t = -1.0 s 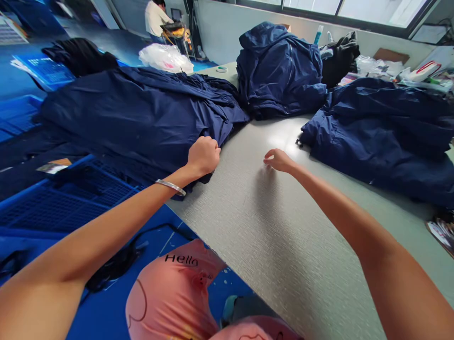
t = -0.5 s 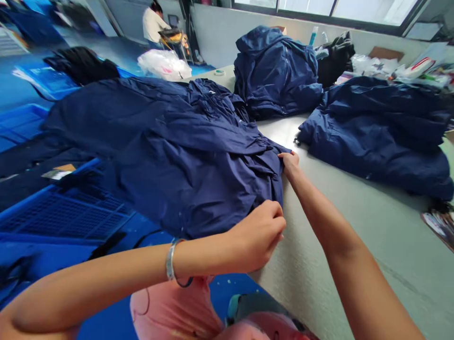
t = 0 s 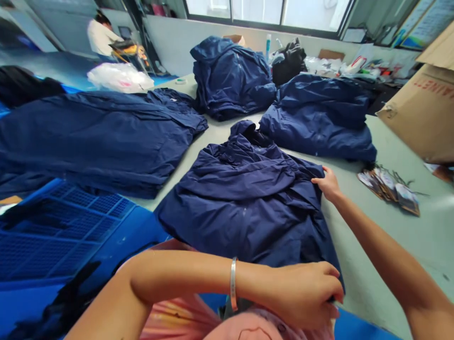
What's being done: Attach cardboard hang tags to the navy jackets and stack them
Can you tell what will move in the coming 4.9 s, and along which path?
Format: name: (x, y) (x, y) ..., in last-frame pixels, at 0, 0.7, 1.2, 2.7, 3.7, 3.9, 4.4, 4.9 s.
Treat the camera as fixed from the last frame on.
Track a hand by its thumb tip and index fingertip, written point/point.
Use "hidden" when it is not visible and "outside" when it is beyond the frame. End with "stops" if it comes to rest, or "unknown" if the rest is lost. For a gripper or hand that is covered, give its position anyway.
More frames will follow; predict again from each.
navy hooded jacket: (248, 203) (299, 241) (294, 241) (297, 241) (300, 246) (300, 246) (291, 238) (293, 230)
right hand: (311, 180)/(319, 166) (345, 192)/(339, 185) (328, 184)/(321, 182) (338, 198)/(334, 194) (333, 205)/(332, 198) (334, 205)/(333, 198) (339, 201)/(335, 192) (389, 200)/(384, 193)

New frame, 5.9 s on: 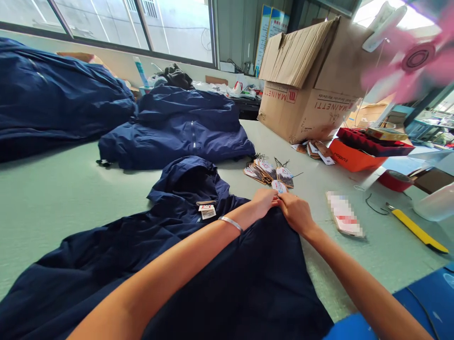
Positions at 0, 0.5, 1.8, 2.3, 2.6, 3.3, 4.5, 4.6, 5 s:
navy hooded jacket: (195, 279) (195, 279) (195, 279) (200, 295) (208, 294) (209, 301) (209, 297) (208, 294) (200, 288)
cardboard hang tag with forest print: (279, 190) (279, 191) (221, 270) (222, 254) (220, 258) (226, 259) (222, 250) (216, 240) (205, 225)
left hand: (279, 196)/(279, 196) (281, 197)/(282, 195) (223, 262)/(229, 265) (189, 202)/(196, 196) (196, 210)/(201, 207) (196, 211)/(200, 212) (193, 198)/(200, 201) (190, 192)/(197, 195) (190, 165)/(197, 172)
right hand: (280, 200)/(278, 200) (281, 208)/(278, 203) (217, 209)/(221, 209) (201, 209)/(205, 213) (199, 213)/(202, 218) (208, 214)/(209, 219) (208, 207)/(207, 215) (206, 203)/(207, 211) (195, 175)/(196, 176)

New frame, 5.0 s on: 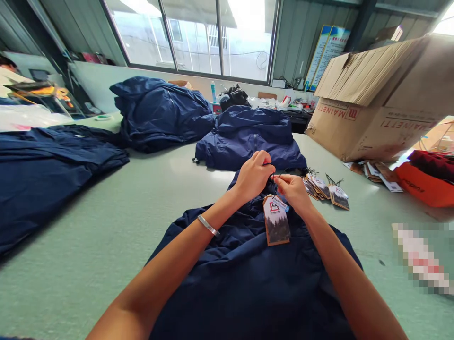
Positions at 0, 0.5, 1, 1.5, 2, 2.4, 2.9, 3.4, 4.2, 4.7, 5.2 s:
navy hooded jacket: (255, 274) (252, 265) (250, 264) (249, 264) (249, 269) stops
left hand: (270, 170)/(272, 176) (273, 169)/(274, 173) (272, 169)/(276, 171) (275, 175)/(279, 172) (280, 188)/(280, 187) (276, 189)/(279, 188) (276, 190)/(278, 189) (279, 196)/(277, 192) (279, 194)/(277, 195) (275, 194)/(276, 196) (272, 194)/(276, 196)
right hand: (273, 179)/(269, 179) (272, 177)/(269, 179) (272, 177)/(269, 180) (276, 177)/(275, 180) (278, 178)/(279, 178) (279, 178)/(280, 176) (279, 177)/(281, 174) (283, 175)/(285, 173) (288, 177)/(292, 176) (287, 180)/(290, 179) (293, 184)/(286, 179)

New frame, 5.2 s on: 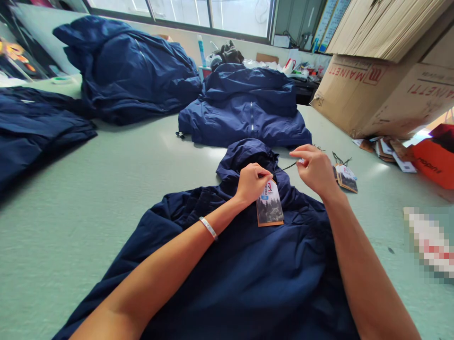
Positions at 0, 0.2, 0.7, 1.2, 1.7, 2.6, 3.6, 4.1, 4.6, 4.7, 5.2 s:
right hand: (296, 164)/(287, 157) (290, 170)/(282, 172) (282, 180)/(284, 183) (283, 160)/(280, 160) (272, 168)/(270, 166) (277, 169)/(265, 171) (275, 171)/(265, 173) stops

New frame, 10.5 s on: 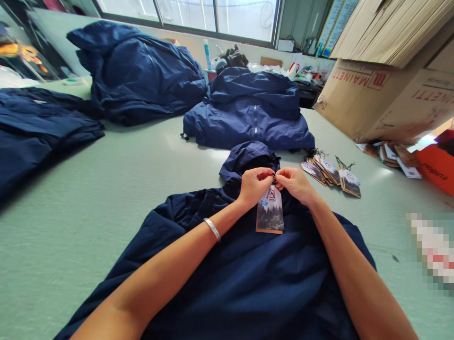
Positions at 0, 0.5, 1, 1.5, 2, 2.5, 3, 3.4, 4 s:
left hand: (272, 177)/(276, 175) (272, 176)/(275, 174) (271, 176)/(273, 174) (270, 177)/(274, 177) (273, 176)/(272, 171) (272, 174)/(270, 171) (274, 174)/(273, 168) stops

